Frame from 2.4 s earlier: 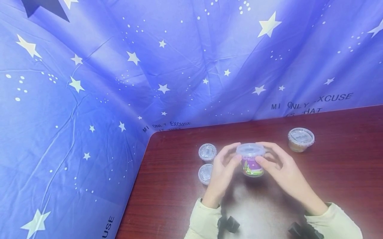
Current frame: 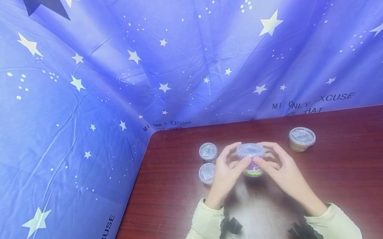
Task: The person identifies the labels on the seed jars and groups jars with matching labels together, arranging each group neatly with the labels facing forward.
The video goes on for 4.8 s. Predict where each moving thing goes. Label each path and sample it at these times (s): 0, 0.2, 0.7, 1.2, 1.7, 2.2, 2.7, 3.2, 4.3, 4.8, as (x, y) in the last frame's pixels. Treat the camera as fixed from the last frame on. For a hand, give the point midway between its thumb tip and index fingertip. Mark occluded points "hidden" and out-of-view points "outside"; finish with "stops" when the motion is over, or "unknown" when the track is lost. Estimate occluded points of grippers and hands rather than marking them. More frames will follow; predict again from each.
seed jar with purple label: (252, 159) (251, 159) (249, 161) (249, 163) (249, 161) (245, 157) (242, 151) (240, 149) (238, 151) (236, 151)
left hand: (249, 152) (249, 151) (245, 150) (245, 151) (244, 150) (239, 149) (237, 146) (236, 147) (235, 149) (233, 148)
right hand: (261, 152) (260, 152) (262, 151) (260, 151) (260, 151) (255, 148) (250, 144) (248, 145) (246, 149) (244, 149)

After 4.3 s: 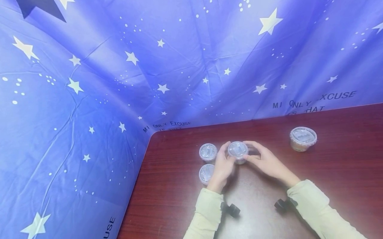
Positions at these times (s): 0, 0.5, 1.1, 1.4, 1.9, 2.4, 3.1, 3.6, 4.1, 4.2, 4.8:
left hand: (236, 150) (233, 149) (234, 146) (234, 145) (242, 147) (254, 152) (268, 155) (275, 151) (280, 145) (281, 145) (287, 140)
right hand: (246, 149) (244, 149) (247, 147) (248, 147) (257, 149) (269, 153) (282, 153) (294, 146) (312, 135) (314, 134) (319, 133)

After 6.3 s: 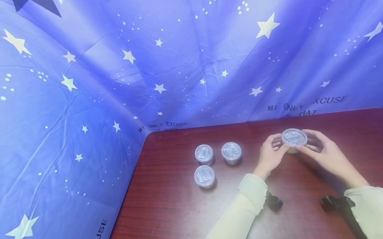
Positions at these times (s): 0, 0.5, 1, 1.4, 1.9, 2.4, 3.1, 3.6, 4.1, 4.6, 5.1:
seed jar with yellow label: (294, 141) (290, 140) (283, 143) (278, 144) (270, 148) (261, 151) (250, 155) (243, 157) stops
left hand: (289, 140) (286, 140) (279, 142) (274, 142) (265, 144) (255, 145) (243, 149) (235, 152) stops
right hand: (305, 139) (301, 139) (295, 141) (290, 142) (284, 143) (276, 145) (263, 147) (255, 149) (254, 150) stops

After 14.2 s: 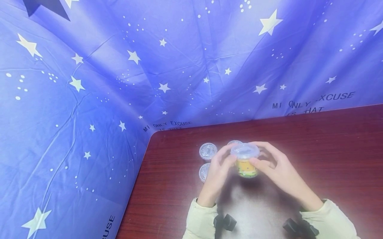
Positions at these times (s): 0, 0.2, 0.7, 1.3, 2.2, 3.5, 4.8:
left hand: (241, 150) (240, 149) (244, 151) (243, 150) (238, 149) (242, 151) (239, 160)
right hand: (254, 152) (255, 151) (255, 150) (254, 150) (254, 150) (255, 152) (249, 161)

